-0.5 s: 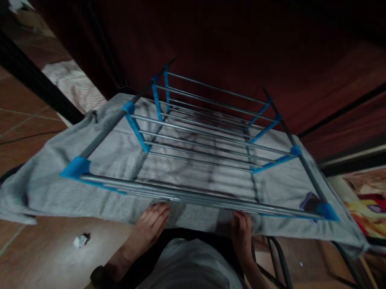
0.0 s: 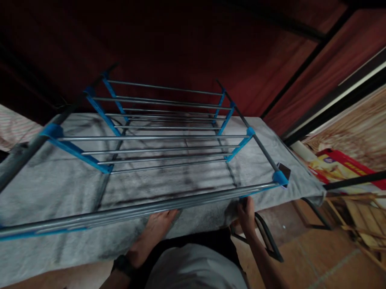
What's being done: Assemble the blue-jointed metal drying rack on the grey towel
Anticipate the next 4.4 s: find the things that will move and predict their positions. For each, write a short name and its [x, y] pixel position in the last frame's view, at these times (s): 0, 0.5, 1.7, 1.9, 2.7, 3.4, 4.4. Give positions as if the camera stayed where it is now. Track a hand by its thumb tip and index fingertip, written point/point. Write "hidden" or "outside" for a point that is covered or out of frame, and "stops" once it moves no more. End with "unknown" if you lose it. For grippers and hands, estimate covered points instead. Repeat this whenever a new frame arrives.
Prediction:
right hand: [241, 204]/[242, 200] [239, 197]/[241, 196] stops

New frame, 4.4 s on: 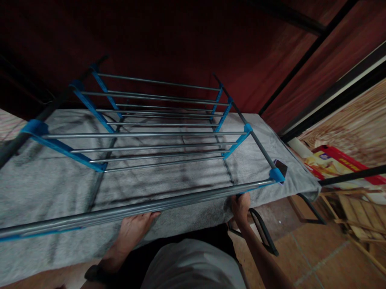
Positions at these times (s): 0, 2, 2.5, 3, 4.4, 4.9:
metal drying rack with blue joints: [164, 144] [171, 156] [169, 153] [167, 149] [169, 145] [158, 152]
left hand: [155, 213]/[150, 216] [144, 223]/[144, 217] [40, 254]/[54, 248] [68, 184]/[71, 177] [106, 174]/[107, 171] [106, 173]/[107, 171]

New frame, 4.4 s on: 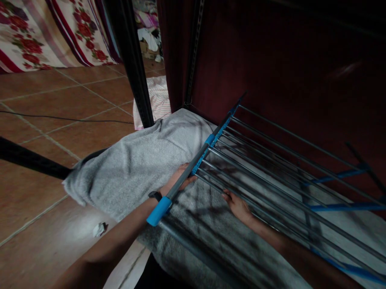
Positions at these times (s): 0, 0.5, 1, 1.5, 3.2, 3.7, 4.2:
metal drying rack with blue joints: [262, 191] [244, 187] [249, 184] [249, 186] [251, 186] [251, 189] [259, 198]

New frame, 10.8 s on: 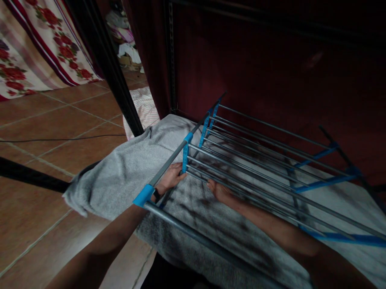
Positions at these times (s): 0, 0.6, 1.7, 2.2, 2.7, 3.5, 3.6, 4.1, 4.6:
metal drying rack with blue joints: [244, 181] [243, 182] [246, 180] [245, 180] [243, 180] [244, 190] [246, 189] [251, 186] [253, 186]
right hand: [208, 185]/[207, 184] [207, 184]/[207, 184] [210, 187]/[207, 179] [243, 243]/[232, 234] outside/[222, 272] [217, 251]/[212, 241] [218, 252]/[213, 242] [220, 254]/[216, 246] [221, 255]/[217, 254]

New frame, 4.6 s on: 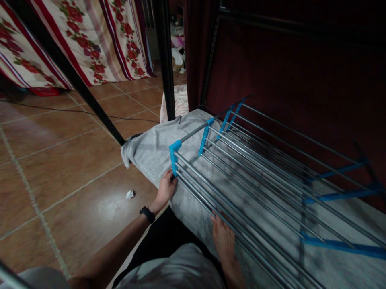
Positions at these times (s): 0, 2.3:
metal drying rack with blue joints: [256, 175] [248, 165]
left hand: [176, 178]/[180, 176] [196, 204]/[200, 205]
right hand: [215, 220]/[213, 220] [219, 229]/[217, 218]

